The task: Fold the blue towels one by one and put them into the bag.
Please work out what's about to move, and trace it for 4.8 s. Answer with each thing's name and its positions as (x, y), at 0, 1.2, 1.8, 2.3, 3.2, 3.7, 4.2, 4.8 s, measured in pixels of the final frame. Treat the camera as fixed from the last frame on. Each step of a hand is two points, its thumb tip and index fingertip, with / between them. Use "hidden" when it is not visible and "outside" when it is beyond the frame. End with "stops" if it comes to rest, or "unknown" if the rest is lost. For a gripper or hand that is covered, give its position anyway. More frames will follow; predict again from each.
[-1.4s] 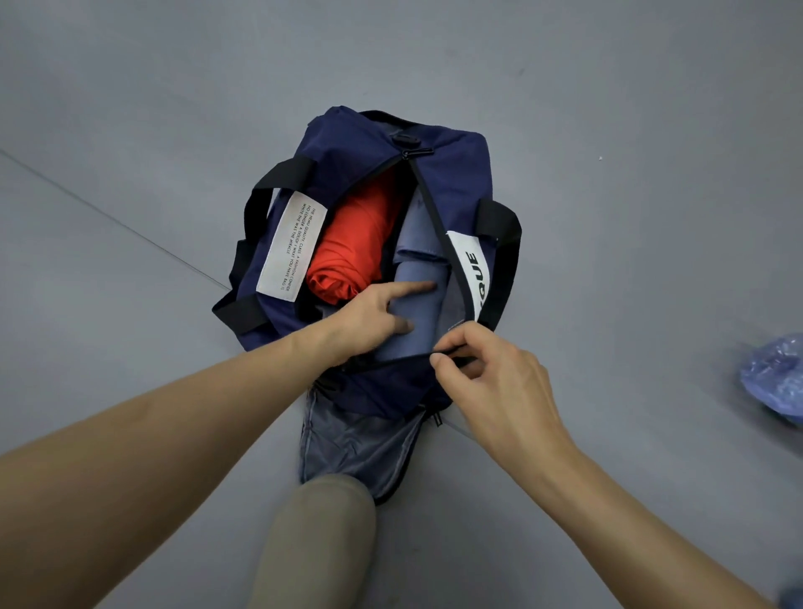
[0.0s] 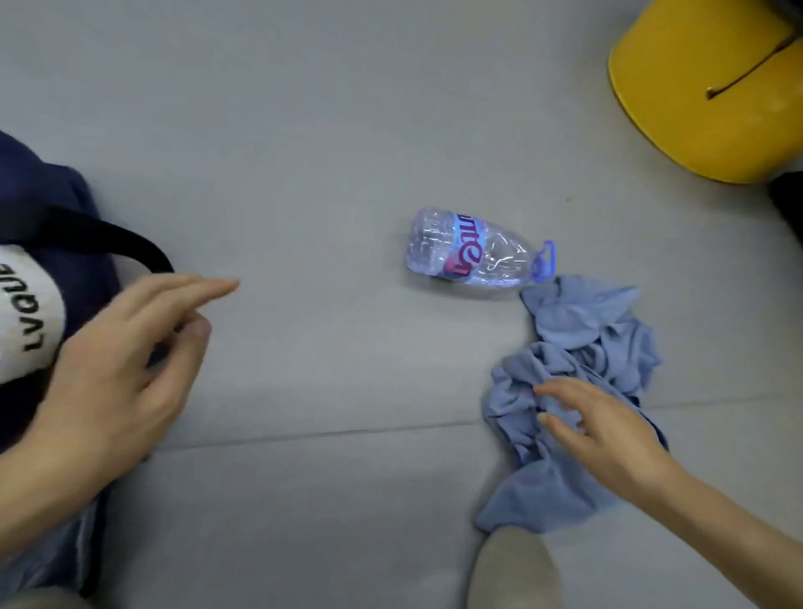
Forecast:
blue towel: (533, 396) (428, 385) (341, 403) (345, 396) (335, 379) (337, 414) hidden hidden
blue towel: (552, 483) (516, 430) (454, 453) (558, 411) (570, 414) stops
left hand: (190, 322)/(209, 294) (348, 388)/(349, 391) (217, 392)/(214, 403) (185, 386)/(188, 396) (349, 464)/(331, 429) (285, 377)/(287, 339) unknown
right hand: (539, 416)/(532, 393) (387, 414)/(401, 414) (424, 389)/(437, 370) (587, 396)/(595, 383) (353, 416)/(351, 419) (345, 350)/(312, 356) unknown

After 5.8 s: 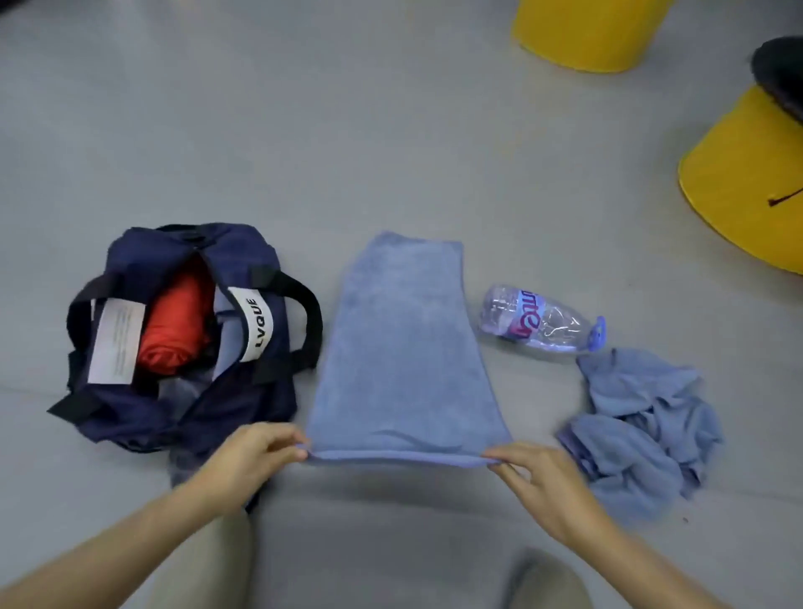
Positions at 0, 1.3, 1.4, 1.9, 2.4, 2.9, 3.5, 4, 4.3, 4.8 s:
blue towel: (405, 352) (392, 414) (391, 407) (393, 401) (400, 387) (394, 453) (395, 494) (398, 496) (382, 454) (386, 437)
left hand: (306, 457)/(311, 458) (361, 295)/(373, 270) (362, 292)/(375, 267) (358, 283)/(352, 281) (335, 250)/(336, 248) (305, 490)/(306, 485) (302, 601)/(304, 597) (375, 462)/(367, 420) (381, 417)/(386, 372) (371, 479)/(373, 436)
right hand: (493, 468)/(482, 460) (424, 337)/(429, 312) (426, 324)/(428, 309) (455, 301)/(444, 297) (471, 267)/(469, 262) (496, 509)/(478, 481) (493, 599)/(492, 601) (423, 450)/(420, 404) (440, 449)/(447, 410) (462, 475)/(462, 436)

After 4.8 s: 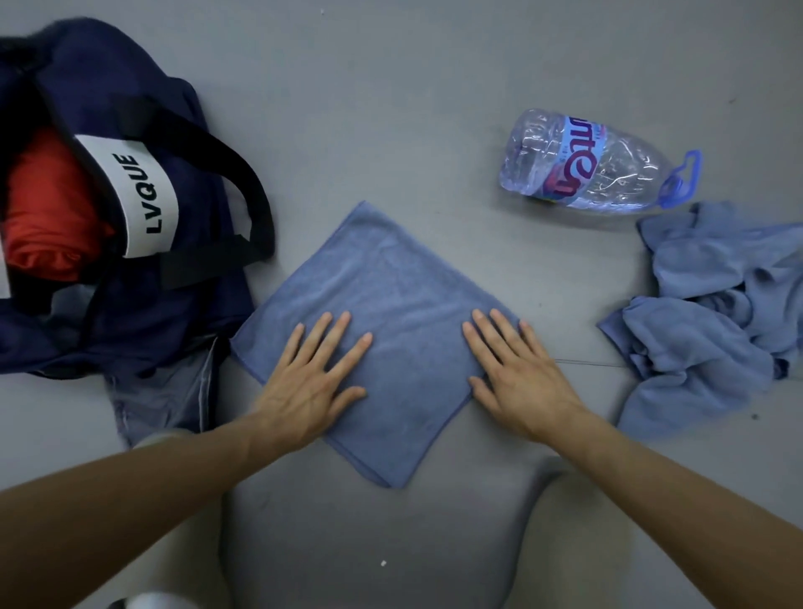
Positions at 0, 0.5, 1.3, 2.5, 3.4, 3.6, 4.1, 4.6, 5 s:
blue towel: (376, 339) (389, 313) (386, 306) (399, 274) (393, 290) (394, 288) (393, 284) stops
left hand: (359, 390)/(360, 338) (316, 397)/(327, 377) (288, 365)/(292, 358) (315, 247)/(325, 230) (355, 421)/(375, 381) (356, 414)/(374, 378) (351, 383)/(370, 371) (366, 338)/(360, 336) (360, 331)/(356, 311)
right hand: (475, 379)/(475, 332) (428, 435)/(419, 397) (443, 424)/(454, 397) (484, 262)/(474, 231) (439, 421)/(418, 373) (434, 402)/(417, 372) (430, 372)/(418, 364) (415, 342)/(429, 348) (419, 338)/(411, 327)

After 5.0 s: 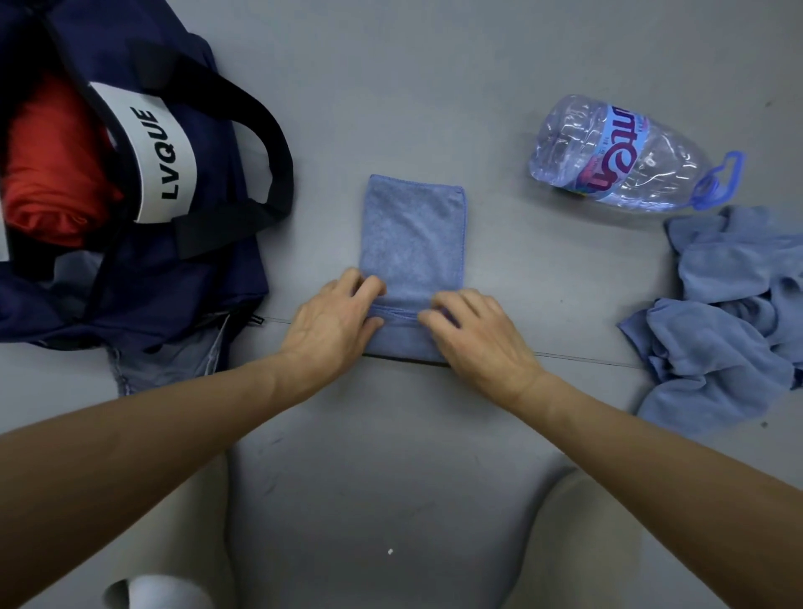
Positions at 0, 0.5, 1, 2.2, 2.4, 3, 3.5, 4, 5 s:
blue towel: (413, 269) (412, 268) (412, 271) (411, 295) (408, 310) (403, 307) (397, 306) (398, 284) (140, 187)
left hand: (379, 317)/(376, 296) (371, 366)/(385, 319) (370, 321)/(370, 304) (373, 340)/(388, 316) (375, 328)/(375, 313) (385, 329)/(380, 302) (373, 314)/(375, 297) (389, 257)/(381, 269) (144, 190)/(117, 170)
right hand: (439, 328)/(433, 317) (450, 356)/(439, 317) (434, 345)/(438, 329) (433, 356)/(426, 311) (435, 346)/(440, 315) (439, 356)/(433, 297) (414, 337)/(425, 303) (400, 293)/(405, 257) (139, 206)/(130, 131)

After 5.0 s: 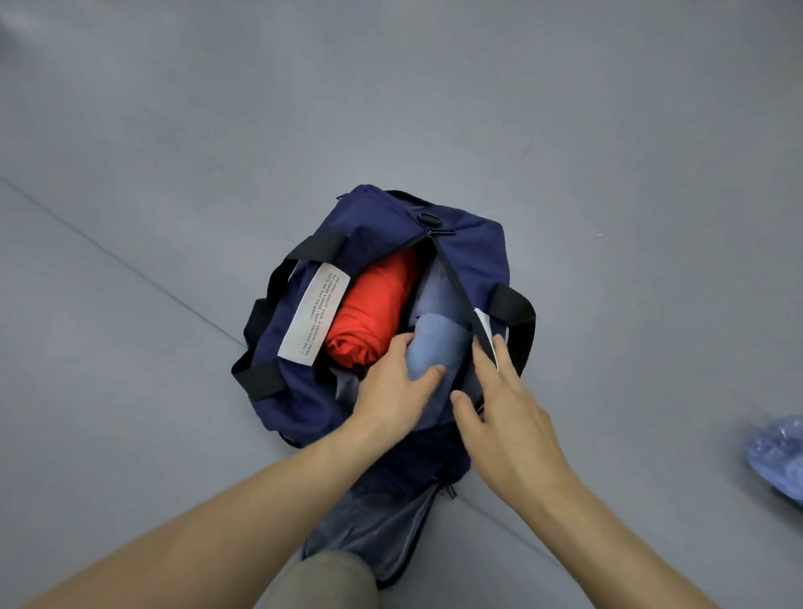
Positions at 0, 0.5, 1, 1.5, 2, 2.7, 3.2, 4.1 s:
blue towel: (437, 358) (454, 367) (454, 370) (438, 395) stops
left hand: (441, 362)/(417, 333) (469, 374)/(431, 353) (460, 406)/(469, 362) (656, 563)/(665, 532) outside unknown
right hand: (458, 391)/(472, 333) (467, 411)/(477, 340) (472, 416)/(489, 336) outside outside unknown

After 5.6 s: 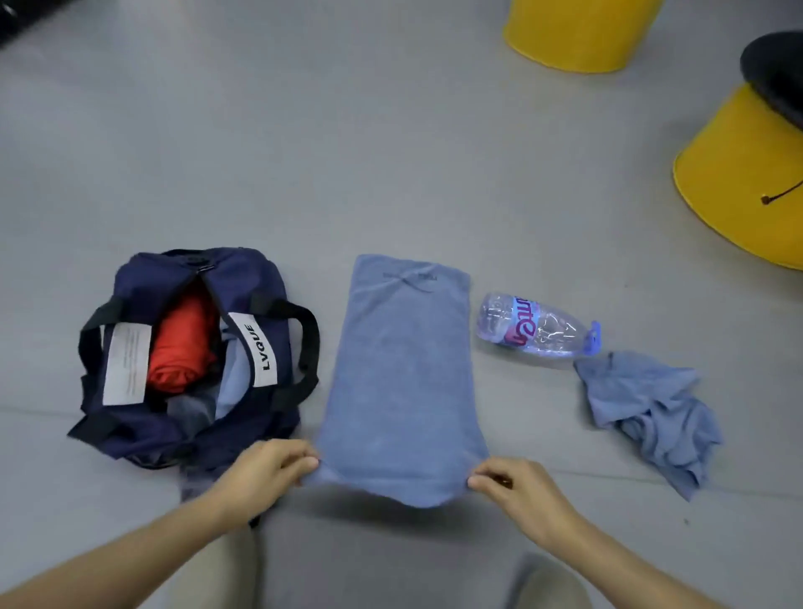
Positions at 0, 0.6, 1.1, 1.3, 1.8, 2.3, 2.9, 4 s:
blue towel: (404, 377) (398, 435) (401, 402) (401, 402) (401, 402) (401, 402) (403, 397) (403, 355)
left hand: (311, 466)/(312, 480) (328, 553)/(343, 530) (372, 308)/(375, 292) (375, 331)/(377, 301) (379, 334)/(374, 295) (311, 578)/(327, 553) (325, 535)/(322, 534) (334, 308)/(337, 315)
right hand: (469, 485)/(474, 498) (444, 589)/(455, 591) (423, 314)/(425, 305) (414, 333)/(429, 301) (412, 323)/(434, 284) outside/(452, 555) (463, 547)/(458, 550) (468, 321)/(469, 331)

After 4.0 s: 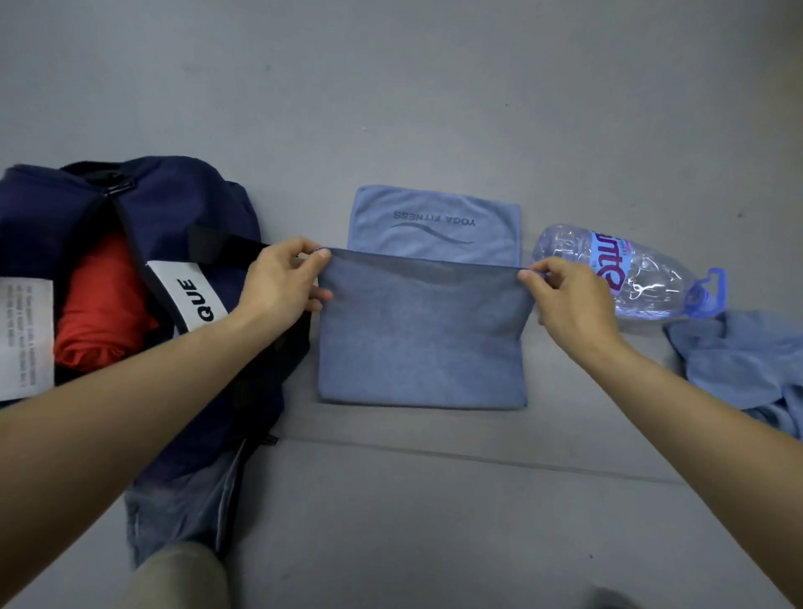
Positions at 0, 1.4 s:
left hand: (321, 249)/(326, 260) (376, 398)/(375, 350)
right hand: (525, 269)/(526, 283) (484, 409)/(482, 367)

